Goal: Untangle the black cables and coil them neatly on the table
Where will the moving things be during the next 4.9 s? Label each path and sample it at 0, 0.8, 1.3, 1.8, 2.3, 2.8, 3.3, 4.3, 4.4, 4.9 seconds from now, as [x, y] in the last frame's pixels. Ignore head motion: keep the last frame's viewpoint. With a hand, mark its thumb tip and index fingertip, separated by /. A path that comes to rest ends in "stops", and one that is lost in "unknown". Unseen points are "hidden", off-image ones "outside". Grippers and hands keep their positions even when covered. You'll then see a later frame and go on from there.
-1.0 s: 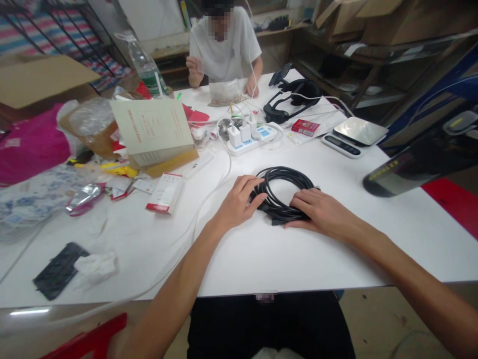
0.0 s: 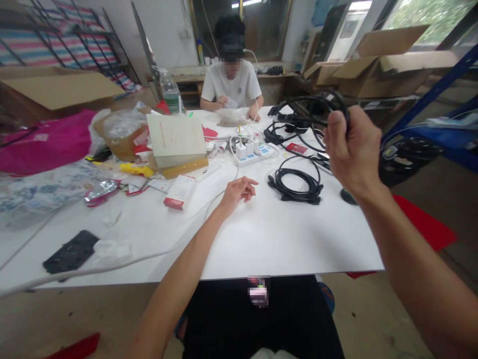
black cable: [314, 120] [259, 171] [271, 176] [262, 176] [254, 199] [255, 193] [248, 195] [242, 203] [242, 203] [245, 210]
left hand: [246, 176]/[258, 185] [221, 165]/[237, 176] [229, 164]/[240, 174] [240, 169]/[244, 178] [241, 170]/[241, 181] [245, 177]/[244, 179] unknown

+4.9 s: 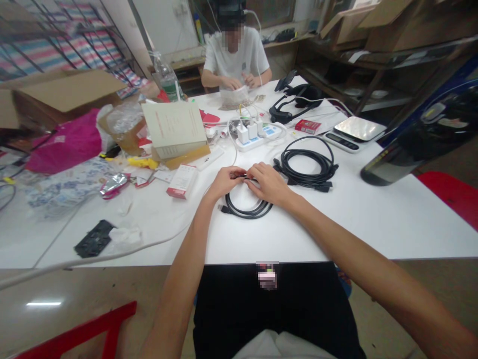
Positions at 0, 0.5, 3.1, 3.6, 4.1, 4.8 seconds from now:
black cable: [249, 197] [253, 203] [257, 217] stops
black cable: hidden hidden [261, 147] [269, 142] [264, 143] [253, 167]
left hand: [247, 179]/[248, 175] [249, 174]/[247, 181] [236, 173]/[235, 162] [237, 170]/[235, 163] [236, 171]/[234, 162] [236, 168]/[231, 158]

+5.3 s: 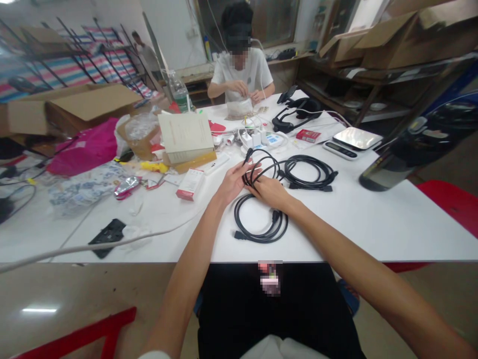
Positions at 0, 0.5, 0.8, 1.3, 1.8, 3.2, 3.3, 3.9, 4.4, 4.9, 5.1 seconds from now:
black cable: [261, 218] [261, 218] [261, 218] [261, 218] [261, 218] [247, 203] [245, 203] [248, 202] [249, 200] [262, 221] [262, 221]
black cable: [261, 172] [263, 168] [261, 167] [262, 170] [246, 158] [252, 170] [247, 180] [248, 195] [249, 195] [253, 201] [265, 217]
left hand: [250, 164]/[254, 163] [246, 163]/[252, 153] [248, 162]/[253, 157] [262, 171]/[272, 174] [214, 151]/[228, 168] [245, 181]/[245, 179] [244, 178]/[242, 177] [232, 166]/[235, 169] [244, 178]/[245, 173] [250, 182]/[248, 180] [263, 188]/[264, 190]
right hand: [246, 188]/[251, 186] [247, 187]/[252, 178] [247, 188]/[257, 186] [248, 198]/[253, 197] [248, 186]/[254, 182] [244, 193]/[253, 197] [240, 200]/[252, 203] [239, 228]/[250, 210] [238, 229]/[247, 210] [268, 165]/[281, 162] [277, 174]/[291, 174]

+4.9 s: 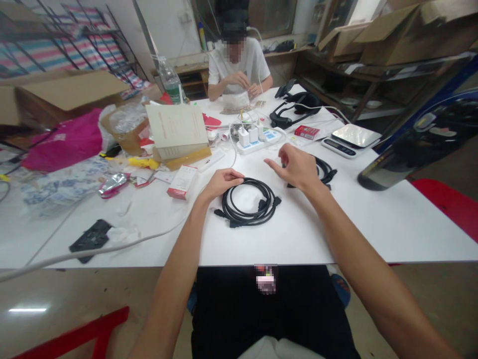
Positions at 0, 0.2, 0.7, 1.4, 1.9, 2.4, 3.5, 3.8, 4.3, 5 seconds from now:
black cable: [249, 200] [263, 219] stops
black cable: hidden [306, 168] [278, 162] [292, 157] [273, 145] [245, 127] [257, 136] [239, 161] [236, 161] [266, 99]
left hand: [246, 181]/[244, 178] [260, 187]/[261, 188] [263, 180]/[265, 183] [262, 180]/[263, 183] [249, 168]/[252, 170] [232, 157]/[246, 163] [215, 158]/[227, 159] [218, 154]/[235, 160] [219, 154]/[230, 154] [214, 162]/[227, 164]
right hand: [266, 162]/[279, 159] [274, 172]/[289, 172] [266, 174]/[265, 163] [278, 164]/[284, 167] unknown

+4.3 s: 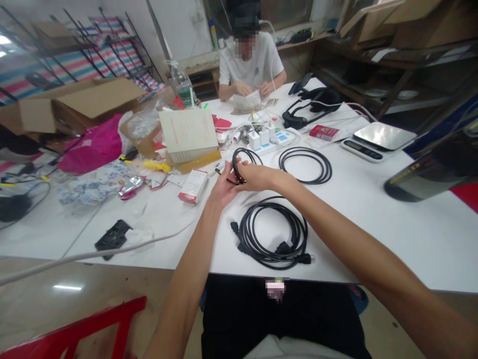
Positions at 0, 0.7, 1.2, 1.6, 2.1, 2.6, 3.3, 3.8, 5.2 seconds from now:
black cable: [246, 167] [277, 109] [262, 139] [241, 182] [258, 203] [267, 206] [263, 200] [280, 224] [280, 224]
black cable: [305, 166] [305, 166] [305, 166] [305, 166] [305, 166] [305, 166] [305, 166] [304, 165] [264, 173]
left hand: [229, 159]/[240, 159] [224, 168]/[237, 170] [212, 158]/[239, 161] [224, 159]/[245, 164] [248, 183]/[256, 172] [265, 193]/[267, 180] [255, 192]/[265, 178] [265, 197]/[272, 188] [254, 173]/[258, 173]
right hand: [236, 190]/[239, 178] [287, 68]/[294, 95] [235, 151]/[246, 161] [224, 199]/[231, 194] [233, 240]/[250, 222] [254, 238]/[263, 228] [260, 220]/[264, 207] [285, 182]/[294, 178] [258, 146]/[260, 151]

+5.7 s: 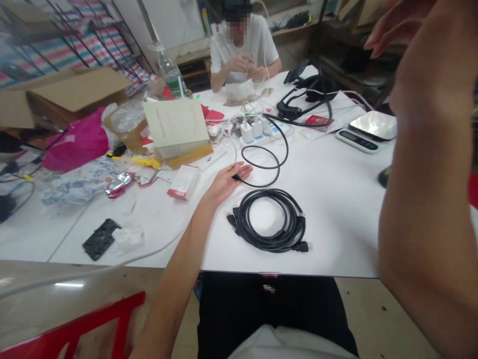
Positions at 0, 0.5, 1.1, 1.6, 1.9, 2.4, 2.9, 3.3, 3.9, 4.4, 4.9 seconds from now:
black cable: [276, 145] [278, 146] [259, 163] [250, 160] [248, 164] [252, 164] [241, 157] [243, 152] [275, 190] [271, 214] [273, 213]
left hand: [240, 166]/[244, 164] [240, 167]/[242, 163] [238, 164]/[243, 164] [226, 160]/[231, 149] [226, 161]/[230, 151] [221, 159]/[231, 152] [210, 152]/[214, 157] [207, 148]/[221, 149] [259, 180]/[260, 175] [264, 187]/[267, 183] [260, 180]/[259, 183]

